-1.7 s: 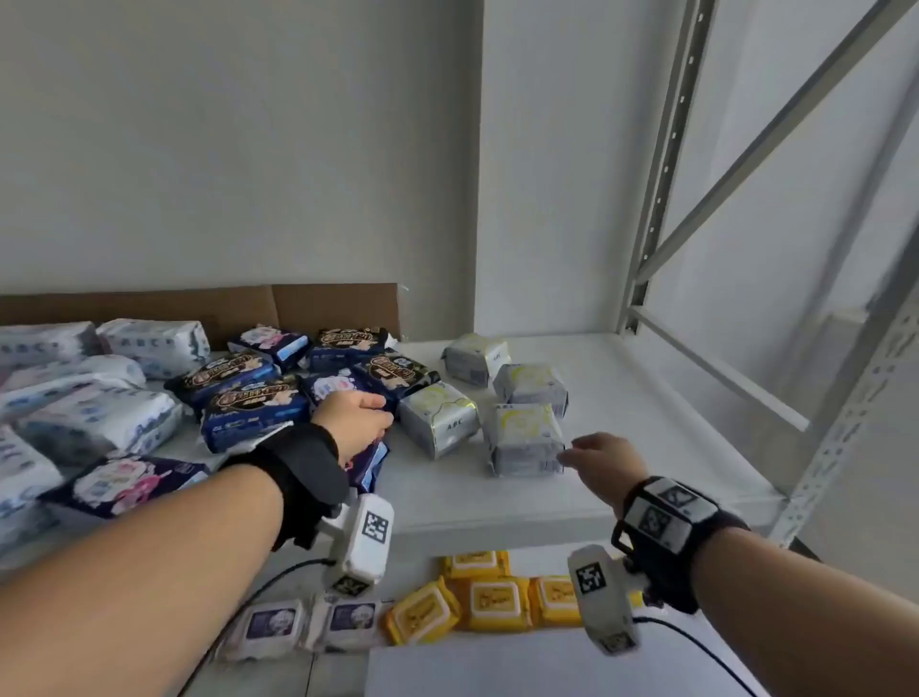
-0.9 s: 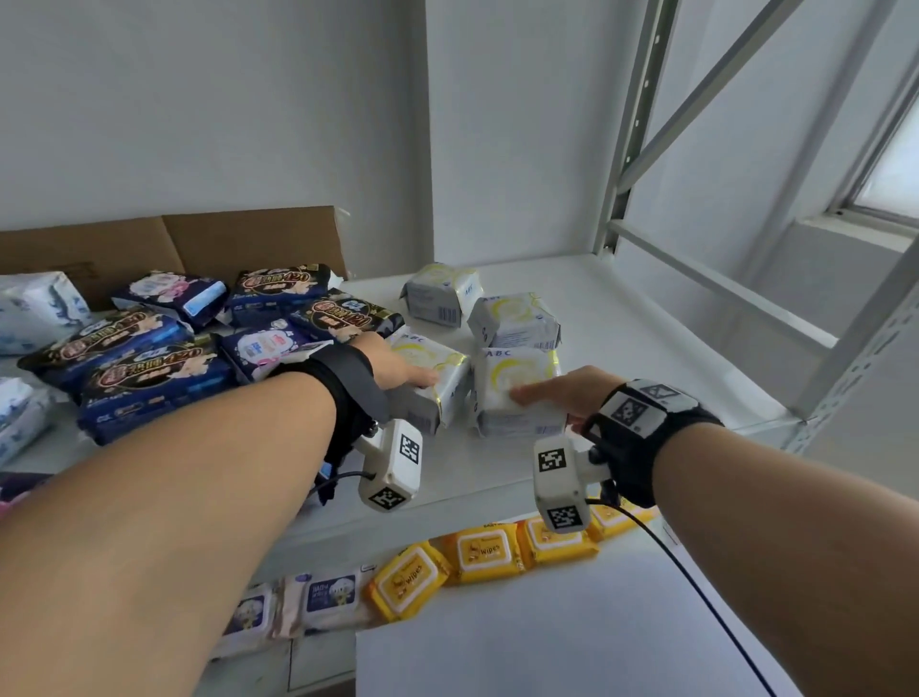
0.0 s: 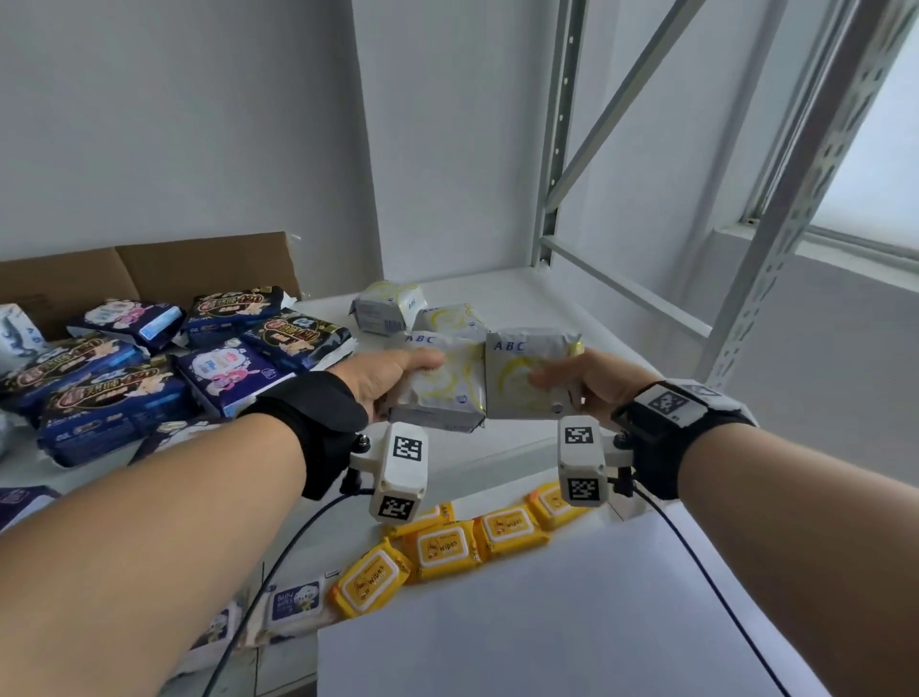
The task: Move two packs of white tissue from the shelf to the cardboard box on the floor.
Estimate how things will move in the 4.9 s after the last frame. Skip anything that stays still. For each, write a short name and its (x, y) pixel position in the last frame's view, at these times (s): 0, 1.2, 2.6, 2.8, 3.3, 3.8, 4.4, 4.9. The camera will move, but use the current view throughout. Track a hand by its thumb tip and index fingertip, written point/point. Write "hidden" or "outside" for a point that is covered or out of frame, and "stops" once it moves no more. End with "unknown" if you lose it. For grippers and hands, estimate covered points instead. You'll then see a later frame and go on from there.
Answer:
white ABC tissue pack: (438, 381) (760, 489) hidden hidden hidden hidden hidden hidden
white ABC tissue pack: (530, 375) (834, 532) hidden hidden hidden hidden hidden hidden
white ABC tissue pack: (449, 319) (449, 319) (449, 319) (449, 319) (449, 319) (449, 319) (438, 335) (412, 355)
left hand: (443, 365)/(441, 373) (775, 511)/(732, 475) (663, 420)/(652, 398) (526, 401)/(519, 378) (369, 364)/(354, 361) (373, 310)/(363, 321) (399, 302)/(384, 304) (411, 332)/(405, 336)
right hand: (523, 388)/(528, 376) (861, 560)/(833, 517) (706, 427)/(690, 398) (606, 415)/(601, 384) (506, 376)/(515, 352) (456, 312)/(488, 322) (435, 324)/(472, 335) (421, 355)/(431, 356)

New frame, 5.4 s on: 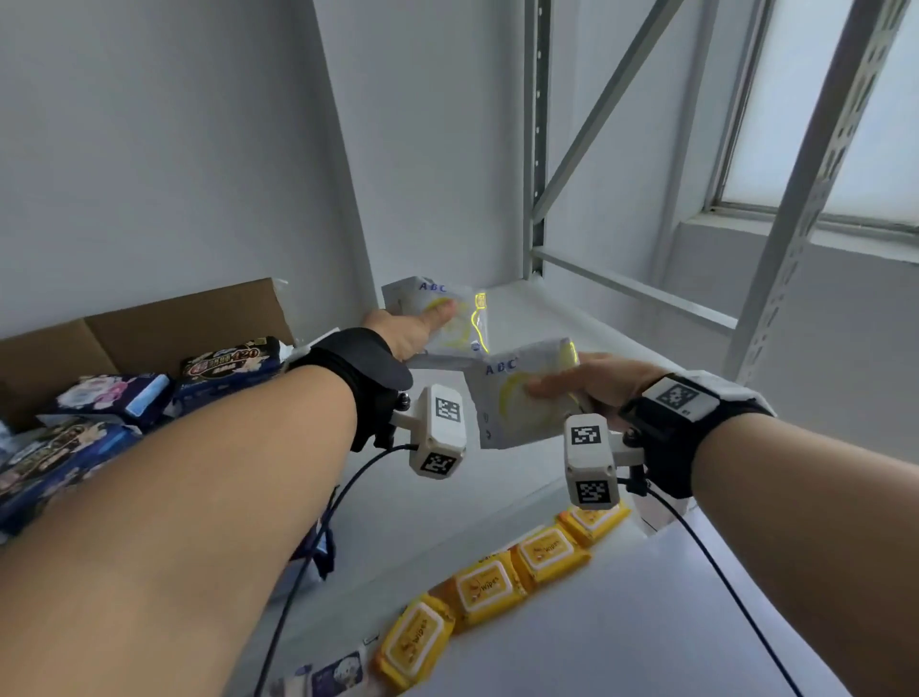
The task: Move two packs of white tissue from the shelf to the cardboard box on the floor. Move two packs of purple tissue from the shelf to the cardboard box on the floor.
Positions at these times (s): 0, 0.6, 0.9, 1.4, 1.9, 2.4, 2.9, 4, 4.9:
white ABC tissue pack: (439, 316) (784, 430) (826, 461) outside outside outside outside hidden hidden
white ABC tissue pack: (523, 392) outside outside outside outside outside outside stops
purple tissue pack: (278, 541) (278, 541) (278, 541) (278, 541) (278, 541) (278, 541) (278, 541) (278, 541) (222, 551)
left hand: (466, 291)/(416, 323) (828, 444)/(723, 402) (875, 480)/(765, 434) outside/(906, 469) outside/(886, 519) outside/(870, 545) outside/(906, 539) (193, 646)/(184, 622) (198, 423)/(172, 420)
right hand: (532, 396)/(518, 384) outside outside outside outside outside outside (394, 564)/(423, 506) (217, 542)/(314, 528)

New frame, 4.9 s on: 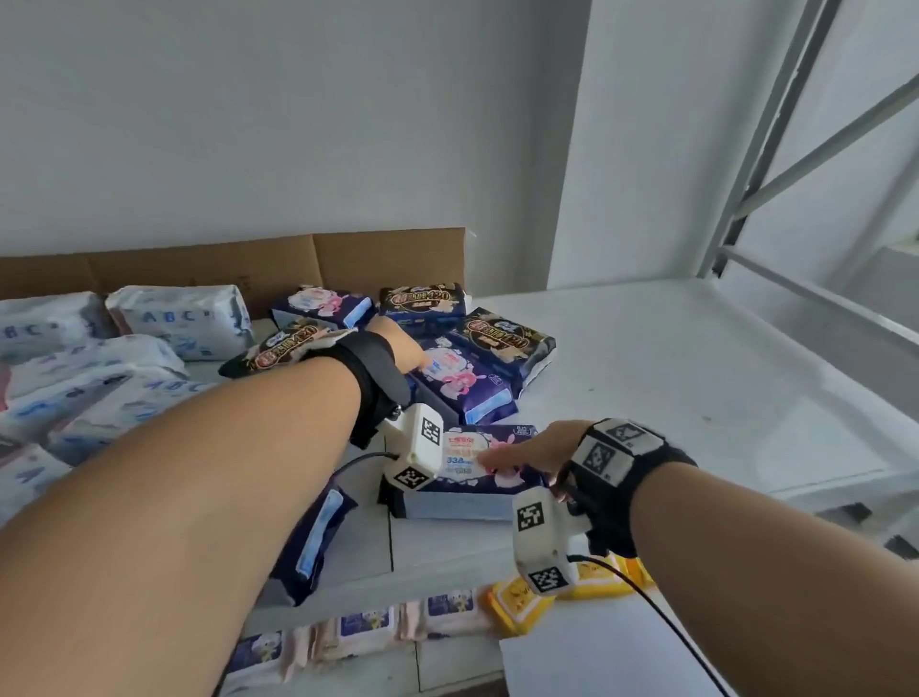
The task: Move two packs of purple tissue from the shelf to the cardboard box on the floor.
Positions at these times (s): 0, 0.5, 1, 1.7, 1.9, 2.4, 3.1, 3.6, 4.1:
purple tissue pack: (462, 378) (467, 379) (485, 395) (725, 471) (915, 564) outside outside (918, 571) outside
purple tissue pack: (462, 469) (454, 466) (520, 481) outside outside outside outside outside outside
left hand: (430, 351)/(400, 342) (461, 379)/(428, 367) (475, 403)/(457, 403) (708, 441)/(641, 449) (899, 552)/(772, 518) outside outside/(912, 579) (892, 601)/(832, 556) (901, 577)/(832, 543)
right hand: (467, 460)/(524, 472) (477, 466)/(493, 471) (543, 478)/(558, 475) outside outside outside outside outside outside

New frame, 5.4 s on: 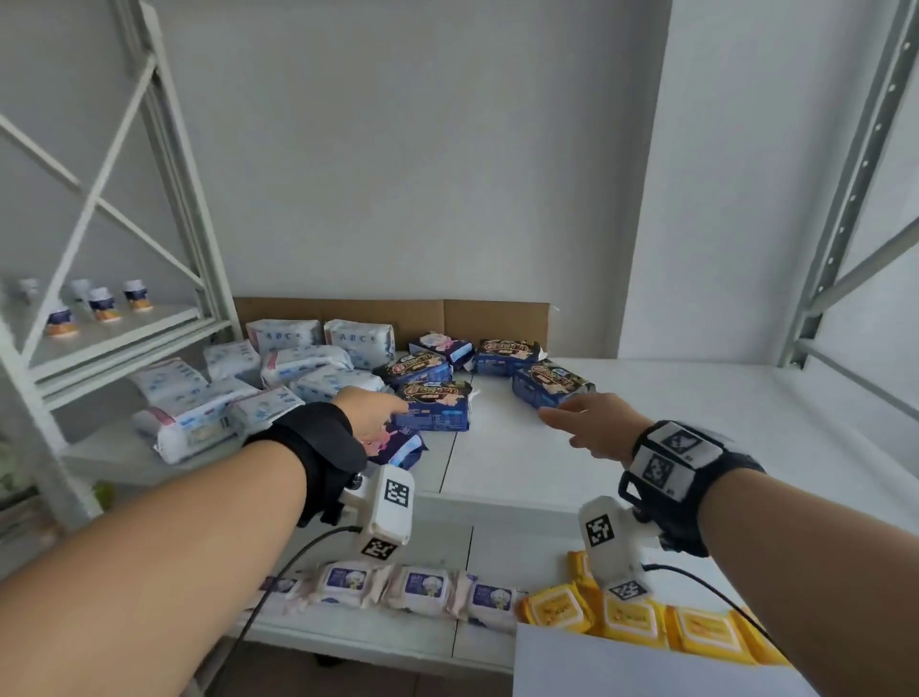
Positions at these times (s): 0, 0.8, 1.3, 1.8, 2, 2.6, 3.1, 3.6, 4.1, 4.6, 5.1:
purple tissue pack: (442, 349) (442, 349) (442, 349) (442, 349) (442, 349) (442, 349) (446, 348) (440, 341) (426, 291) (408, 328) (413, 399)
purple tissue pack: (399, 448) (399, 448) (365, 446) (367, 443) (388, 423) (470, 354) (471, 367) (463, 363) (469, 318) (479, 342) (500, 428)
left hand: (407, 409)/(399, 413) (371, 354)/(372, 356) (377, 355)/(377, 358) (384, 360)/(381, 364) (387, 347)/(382, 348) (427, 331)/(422, 336) (442, 345)/(432, 351) (439, 347)/(431, 354) (428, 276)/(417, 295) (415, 313)/(413, 331) (433, 394)/(440, 401)
right hand: (536, 409)/(554, 413) (403, 404)/(447, 425) (371, 441)/(413, 445) (383, 440)/(401, 443) (399, 412)/(421, 419) (474, 339)/(482, 355) (479, 358)/(488, 365) (464, 354)/(480, 361) (482, 313)/(483, 317) (503, 328)/(494, 335) (526, 416)/(525, 423)

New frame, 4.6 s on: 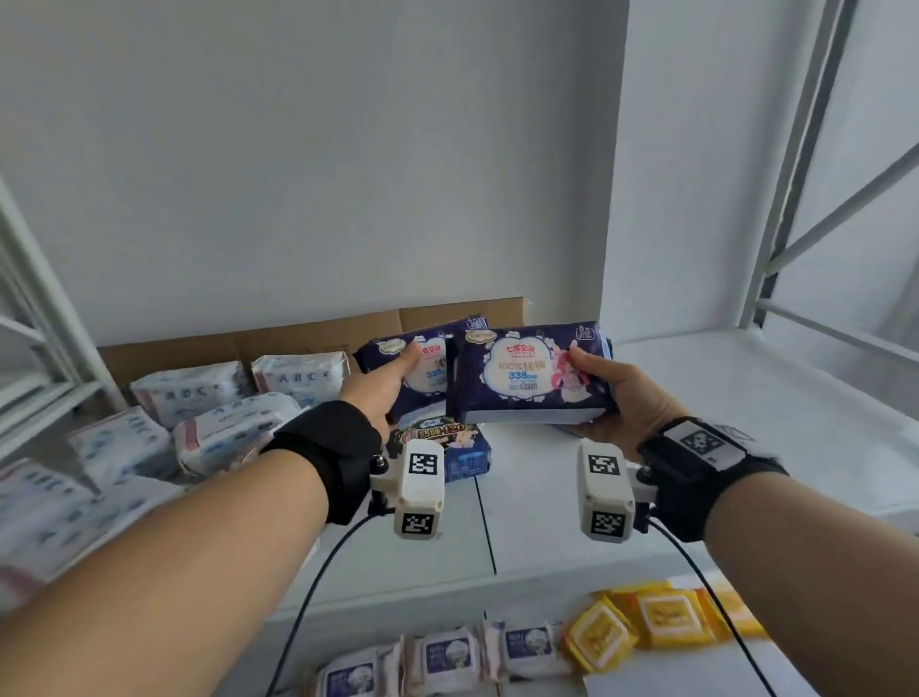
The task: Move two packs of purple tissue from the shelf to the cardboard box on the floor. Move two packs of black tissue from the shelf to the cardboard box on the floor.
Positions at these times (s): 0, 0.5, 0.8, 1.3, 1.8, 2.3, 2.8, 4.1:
purple tissue pack: (421, 368) (476, 471) (597, 516) outside outside outside outside outside
purple tissue pack: (531, 374) (625, 499) (789, 583) outside outside outside outside outside
left hand: (425, 346)/(414, 367) (501, 464)/(496, 464) (624, 526)/(600, 519) outside outside outside outside outside
right hand: (564, 351)/(550, 361) (668, 479)/(650, 483) (857, 557)/(828, 574) outside outside outside outside outside

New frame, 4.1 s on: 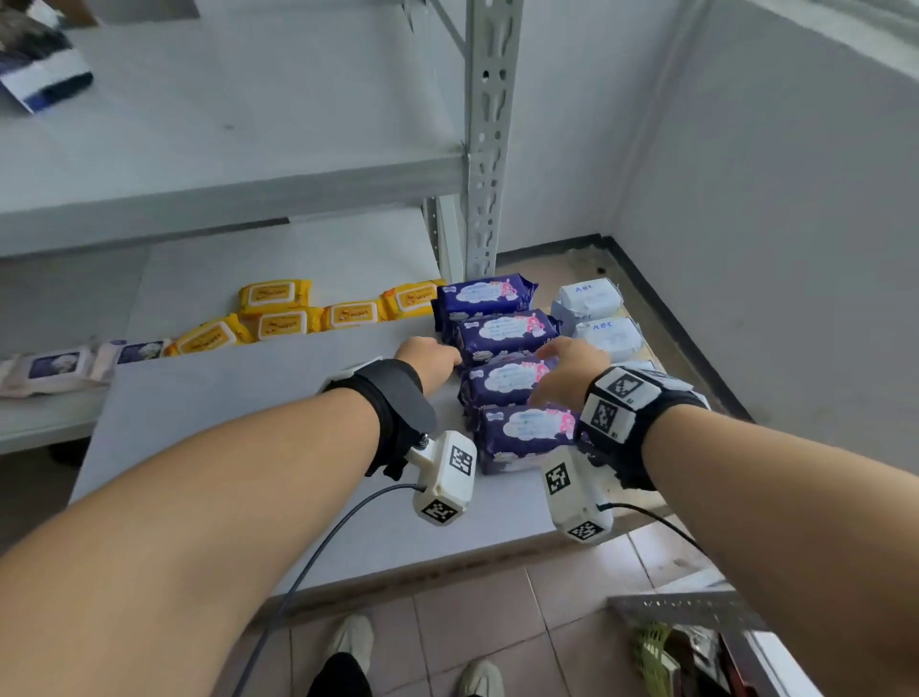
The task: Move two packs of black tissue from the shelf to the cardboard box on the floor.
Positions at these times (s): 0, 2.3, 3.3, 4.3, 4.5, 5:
black and blue tissue pack: outside outside outside (208, 111) (324, 205) (369, 305)
black and blue tissue pack: (40, 65) (40, 65) outside (271, 212) (344, 281) (380, 357)
left hand: (453, 357)/(457, 363) outside outside (179, 129)/(172, 110) (292, 227)/(287, 212) (345, 333)/(330, 310)
right hand: (530, 403)/(536, 357) outside/(22, 73) outside (305, 231)/(281, 200) (380, 307)/(361, 270) (399, 373)/(406, 336)

